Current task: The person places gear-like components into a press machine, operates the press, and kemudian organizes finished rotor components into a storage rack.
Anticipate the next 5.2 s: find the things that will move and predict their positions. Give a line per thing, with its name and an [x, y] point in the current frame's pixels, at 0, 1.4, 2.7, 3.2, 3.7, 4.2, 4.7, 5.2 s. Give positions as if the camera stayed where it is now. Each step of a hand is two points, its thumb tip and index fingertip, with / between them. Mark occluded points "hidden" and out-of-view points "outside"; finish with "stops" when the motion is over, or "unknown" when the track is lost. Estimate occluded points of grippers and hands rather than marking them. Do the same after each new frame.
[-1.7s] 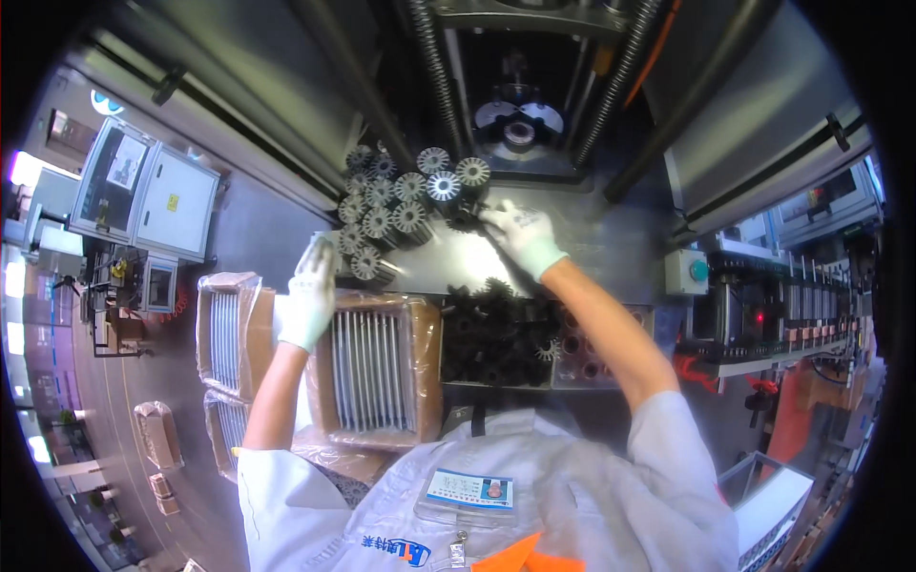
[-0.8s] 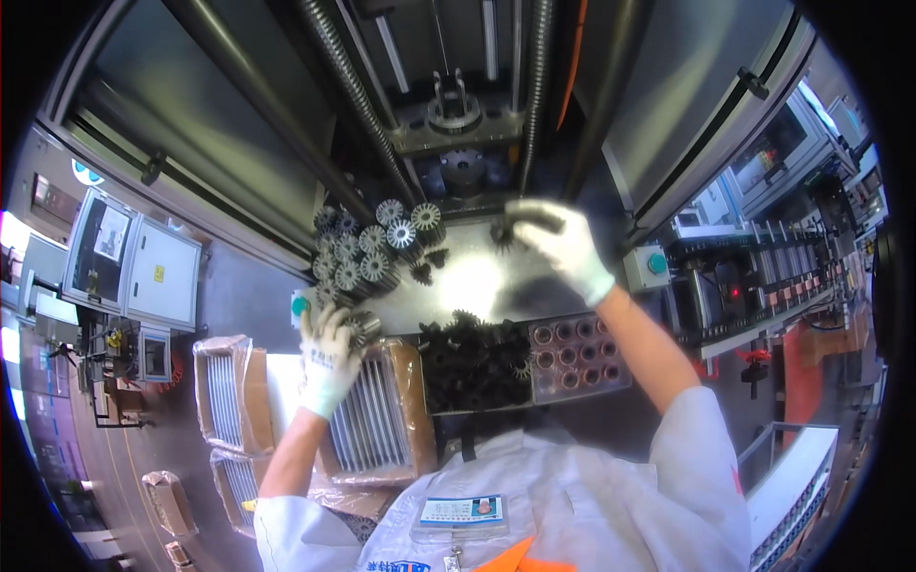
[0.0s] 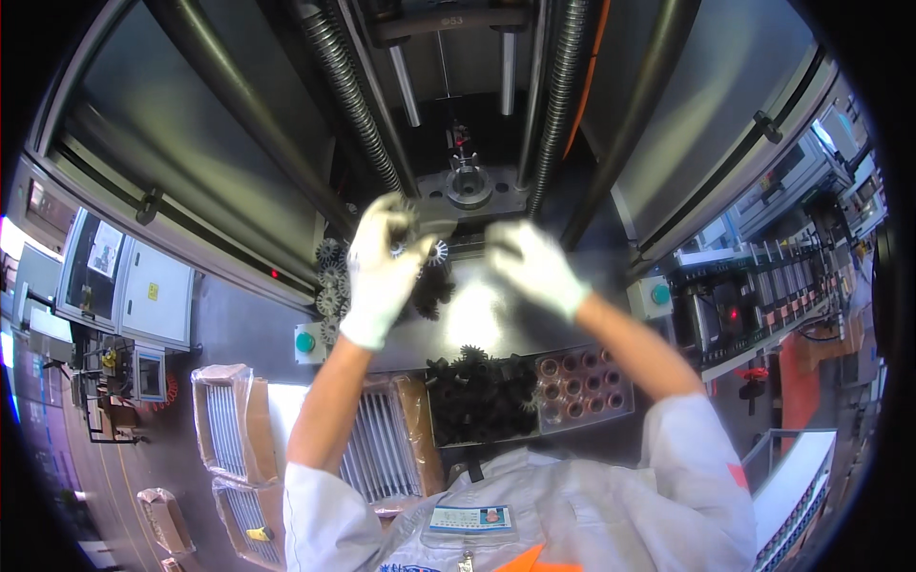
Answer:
slotted steel rotor core: [418, 232] [466, 174] [466, 174] [466, 174] [466, 174] hidden hidden hidden
black toothed plastic end cap: hidden [489, 309] [479, 162] [479, 162] [479, 162] hidden hidden hidden
steel shaft: hidden [384, 425] [445, 89] [434, 80] [441, 77] hidden hidden hidden
left hand: [428, 242]/[403, 228] [390, 414]/[372, 392] [477, 113]/[473, 110] [453, 42]/[447, 70] [580, 413]/[581, 391] [664, 491]/[663, 474] [697, 544]/[697, 540] outside
right hand: [493, 261]/[496, 235] [509, 294]/[497, 276] [581, 288]/[571, 269] [672, 343]/[672, 321] [657, 319]/[647, 303] [684, 489]/[684, 478] outside outside

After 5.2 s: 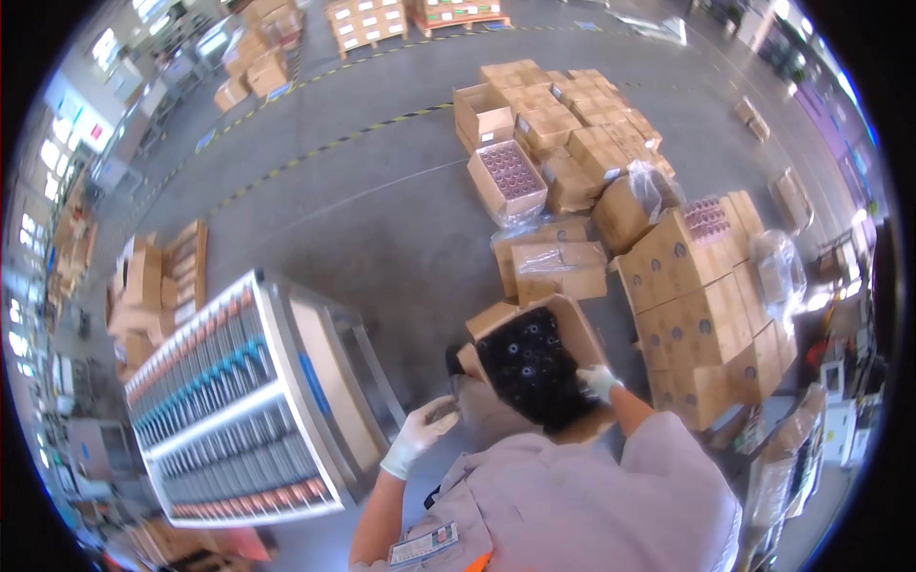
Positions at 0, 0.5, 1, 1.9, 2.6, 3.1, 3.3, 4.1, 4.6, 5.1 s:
clear tray of copper commutators: [502, 162] [502, 162] [502, 162] [495, 170] [497, 163] [499, 158] [503, 147] [495, 115] [499, 242] [517, 458]
clear tray of copper commutators: [518, 183] [518, 183] [518, 183] [507, 200] [509, 190] [511, 189] [516, 179] [498, 195] [405, 360] [423, 543]
left hand: [455, 416]/[453, 399] [444, 229]/[455, 223] [477, 156]/[485, 152] [502, 172]/[515, 176] [496, 159]/[511, 171] [499, 156]/[506, 170] [499, 143]/[509, 156] [498, 82]/[510, 108] [514, 193]/[522, 233] [548, 438]/[541, 454]
right hand: [576, 372]/[575, 375] [529, 235]/[530, 244] [513, 174]/[523, 187] [511, 185]/[524, 194] [511, 180]/[522, 186] [514, 180]/[521, 188] [519, 172]/[528, 178] [496, 198]/[510, 222] [373, 368]/[391, 392] [392, 548]/[402, 557]

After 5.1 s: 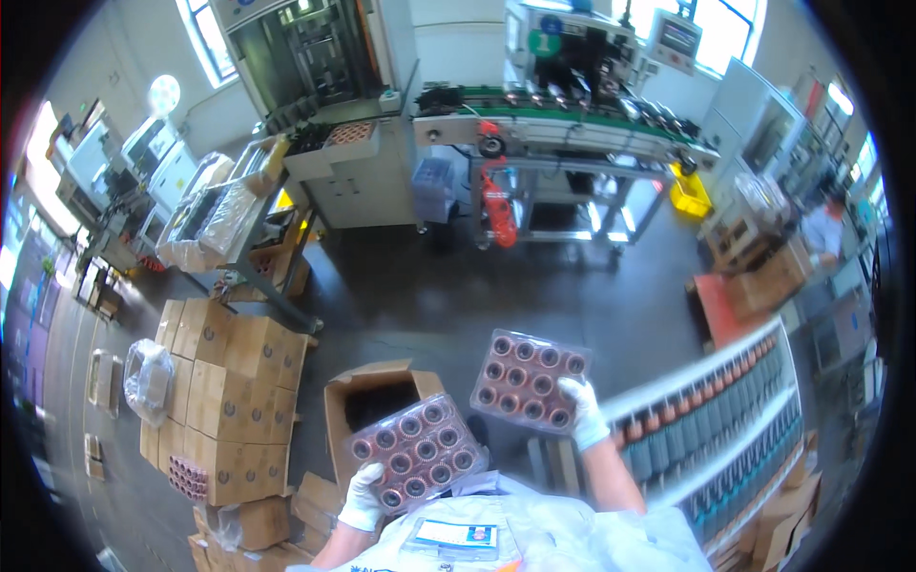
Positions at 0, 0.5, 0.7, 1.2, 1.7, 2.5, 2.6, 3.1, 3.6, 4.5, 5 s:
slotted steel rotor core: hidden [328, 81] [328, 81] [328, 81] [328, 81] [328, 81] [328, 81] [328, 81] [331, 81] [446, 82] [496, 101]
steel shaft: hidden hidden hidden [323, 64] [323, 64] [323, 64] [323, 64] [323, 64] [328, 67] [430, 66] [480, 85]
clear tray of copper commutators: [417, 452] [389, 270] [376, 218] [341, 166] [352, 144] [356, 149] [357, 151] [366, 148] [349, 131] stops
clear tray of copper commutators: [531, 380] [434, 177] [410, 131] [355, 99] stops
copper commutator ring: hidden hidden hidden hidden hidden hidden hidden [332, 132] [297, 112] [335, 85] [328, 95]
left hand: [381, 471]/[396, 444] [357, 261]/[367, 254] [347, 206]/[357, 204] [316, 153]/[327, 155] [331, 128]/[341, 131] [340, 129]/[337, 140] [337, 134]/[329, 138] [331, 145]/[332, 142] [299, 119]/[303, 124] [336, 95]/[335, 95] [331, 105]/[329, 99]

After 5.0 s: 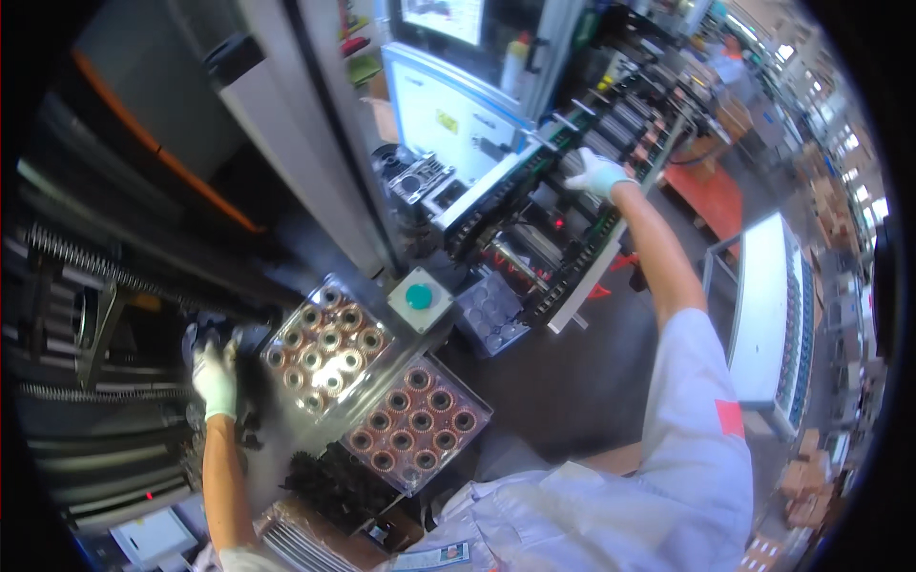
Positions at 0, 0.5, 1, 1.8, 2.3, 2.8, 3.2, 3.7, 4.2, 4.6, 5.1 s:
slotted steel rotor core: hidden hidden [209, 489] [230, 483] [203, 448] [158, 369] [149, 336] [177, 307] [194, 312] stops
black toothed plastic end cap: hidden hidden [257, 441] [170, 396] [161, 323] [163, 324] [172, 353] hidden hidden hidden hidden
black toothed plastic end cap: hidden hidden [242, 446] [242, 446] [242, 446] [242, 446] [242, 446] [244, 435] [271, 442] [217, 375] [181, 304]
left hand: [229, 347]/[210, 334] [215, 371]/[198, 352] [226, 488]/[204, 474] [245, 497]/[228, 500] [216, 467]/[198, 472] [163, 386]/[145, 386] [155, 351]/[139, 353] [171, 309]/[161, 290] [237, 495]/[235, 498] [301, 517]/[283, 507] [339, 550]/[336, 542]
right hand: [569, 186]/[583, 151] [318, 437]/[290, 423] [278, 419]/[264, 413] [203, 358]/[188, 340] [189, 292]/[175, 279] [181, 295]/[173, 291] [190, 311]/[188, 282] [274, 432]/[253, 424] [277, 433]/[267, 434] [222, 373]/[207, 363] [184, 295]/[177, 285]

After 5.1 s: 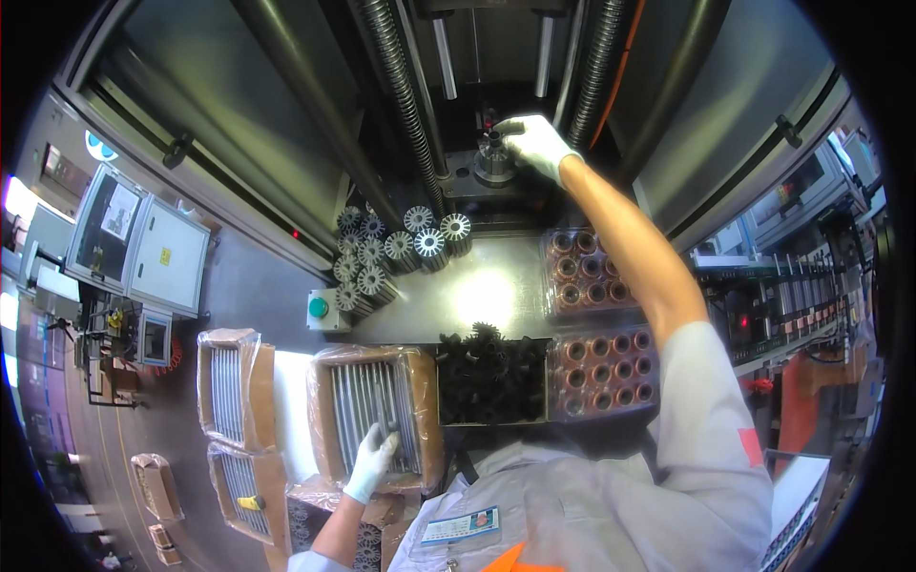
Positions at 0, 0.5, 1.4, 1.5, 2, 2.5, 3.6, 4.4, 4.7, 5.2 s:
steel shaft: [381, 415] [441, 158] hidden hidden hidden hidden hidden hidden hidden hidden
left hand: [397, 435]/[394, 427] [465, 191]/[464, 187] [518, 71]/[476, 40] [531, 171]/[520, 126] [630, 445]/[647, 421] [645, 543]/[625, 525] [597, 547]/[600, 548] [569, 546]/[581, 523] [567, 537]/[557, 526] [571, 543]/[561, 524]
right hand: [506, 139]/[496, 128] [514, 162]/[498, 138] [707, 288]/[713, 262] [676, 296]/[672, 285] [665, 315]/[671, 292] [611, 563]/[600, 556] [538, 541]/[536, 540] [552, 556]/[538, 558] [557, 553]/[544, 553] [562, 548]/[546, 546]

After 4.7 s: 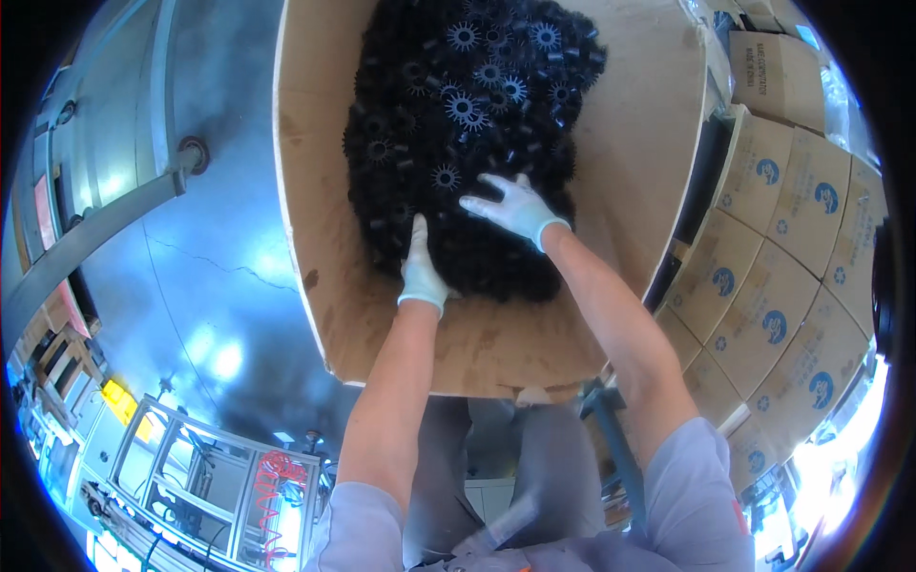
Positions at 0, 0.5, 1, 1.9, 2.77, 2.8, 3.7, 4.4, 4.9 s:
handful of black toothed end caps: [469, 240] [464, 247] [468, 260] [593, 366] outside outside outside outside outside
left hand: [423, 222]/[441, 236] [414, 206]/[429, 231] [428, 218]/[427, 235] [387, 286]/[448, 242] outside outside outside outside outside
right hand: [464, 206]/[489, 176] [445, 214]/[478, 190] [448, 232]/[466, 207] [475, 446]/[494, 311] outside outside outside outside outside

